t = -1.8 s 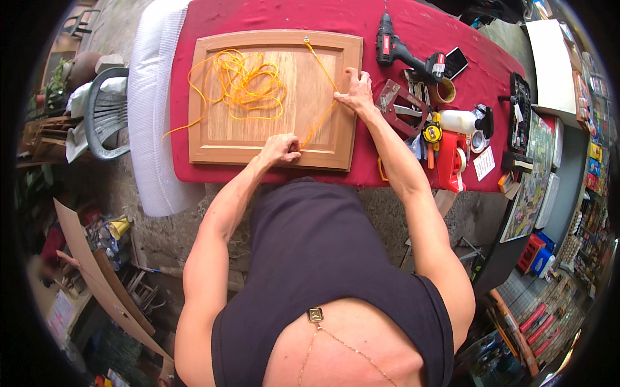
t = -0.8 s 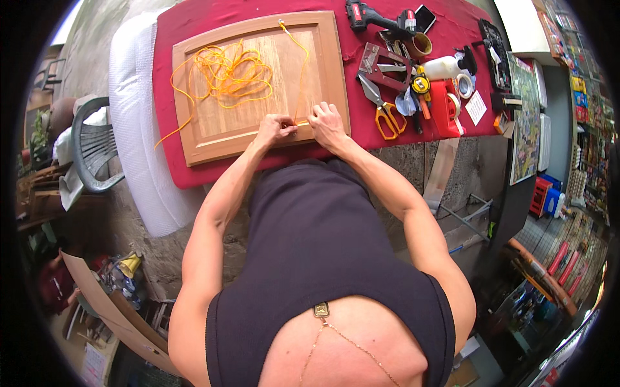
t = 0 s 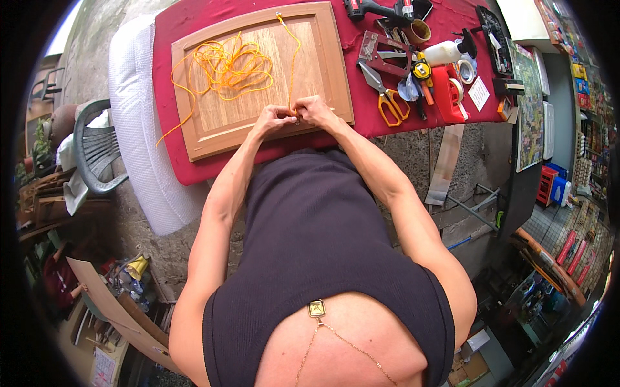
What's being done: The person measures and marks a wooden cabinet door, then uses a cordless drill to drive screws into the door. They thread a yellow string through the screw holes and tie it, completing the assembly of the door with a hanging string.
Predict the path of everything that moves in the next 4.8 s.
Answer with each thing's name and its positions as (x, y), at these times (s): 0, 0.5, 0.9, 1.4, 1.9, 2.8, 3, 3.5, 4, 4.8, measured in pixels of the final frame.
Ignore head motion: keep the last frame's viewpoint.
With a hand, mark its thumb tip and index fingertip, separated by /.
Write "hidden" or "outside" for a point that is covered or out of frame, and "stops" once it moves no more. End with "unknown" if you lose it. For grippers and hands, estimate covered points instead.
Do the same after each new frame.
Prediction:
short length of yellow string: (293, 68) (292, 68) (291, 68) (292, 70) (289, 69) (284, 69) (280, 73) (294, 72) (280, 73) (272, 76)
left hand: (294, 120)/(297, 116) (293, 121)/(294, 118) (293, 121)/(294, 119) (296, 114)/(295, 114) (295, 113)/(294, 115) (290, 112)/(289, 116) (287, 113)/(287, 118) (294, 106)/(294, 93) (291, 117)/(283, 119) (291, 121)/(293, 119)
right hand: (297, 110)/(293, 109) (296, 112)/(292, 110) (298, 120)/(293, 115) (300, 125)/(304, 123) (310, 112)/(302, 117) (295, 105)/(291, 111) (294, 113)/(295, 117) (302, 122)/(297, 117) (302, 123)/(298, 117) (305, 113)/(306, 109)

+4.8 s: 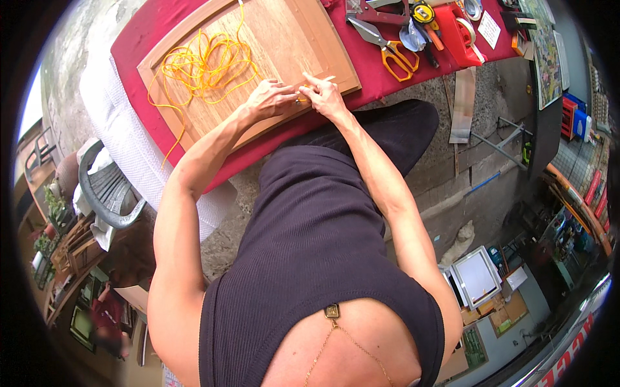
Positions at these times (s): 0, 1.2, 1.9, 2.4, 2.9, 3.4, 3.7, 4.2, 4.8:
short length of yellow string: (254, 60) (253, 64) (252, 63) (256, 64) (256, 55) (254, 59) (255, 58) (252, 60) (270, 50)
left hand: (290, 101)/(292, 98) (293, 97)/(291, 95) (288, 96)/(289, 95) (294, 96)/(295, 91) (283, 81)/(291, 76) (293, 101)/(296, 95) (290, 103)/(290, 100) (286, 95)/(280, 97) (288, 99)/(292, 97)

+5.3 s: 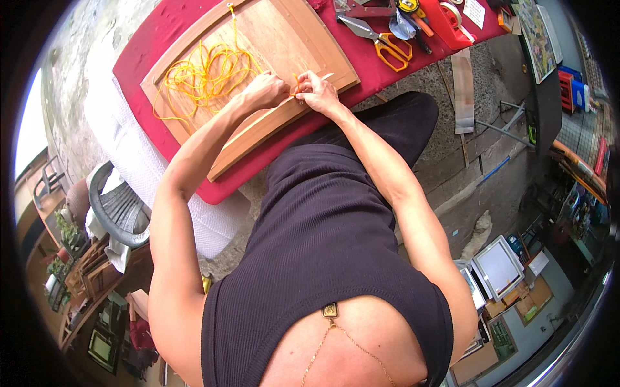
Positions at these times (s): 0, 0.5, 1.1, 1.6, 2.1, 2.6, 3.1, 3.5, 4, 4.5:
short length of yellow string: (255, 60) (271, 55) (252, 66) (254, 67) (255, 64) (256, 58) (275, 50) (271, 53) (249, 58) (257, 57)
left hand: (284, 97)/(282, 96) (293, 97)/(296, 95) (293, 97)/(291, 93) (292, 95)/(289, 92) (289, 95)/(289, 91) (287, 91)/(289, 88) (286, 94)/(281, 95) (298, 82)/(293, 79) (282, 92)/(281, 91) (288, 93)/(288, 91)

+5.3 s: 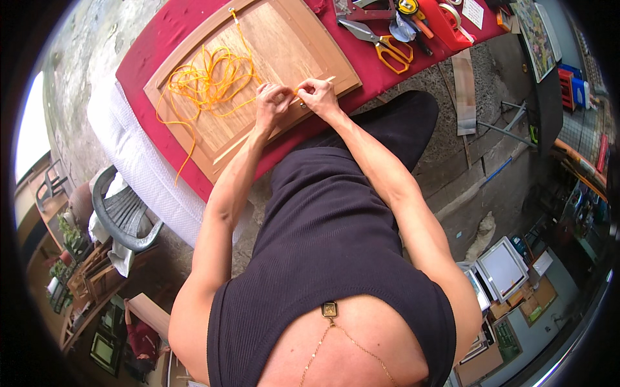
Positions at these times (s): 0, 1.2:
right hand: (299, 90)/(299, 90) (292, 93)/(291, 76)

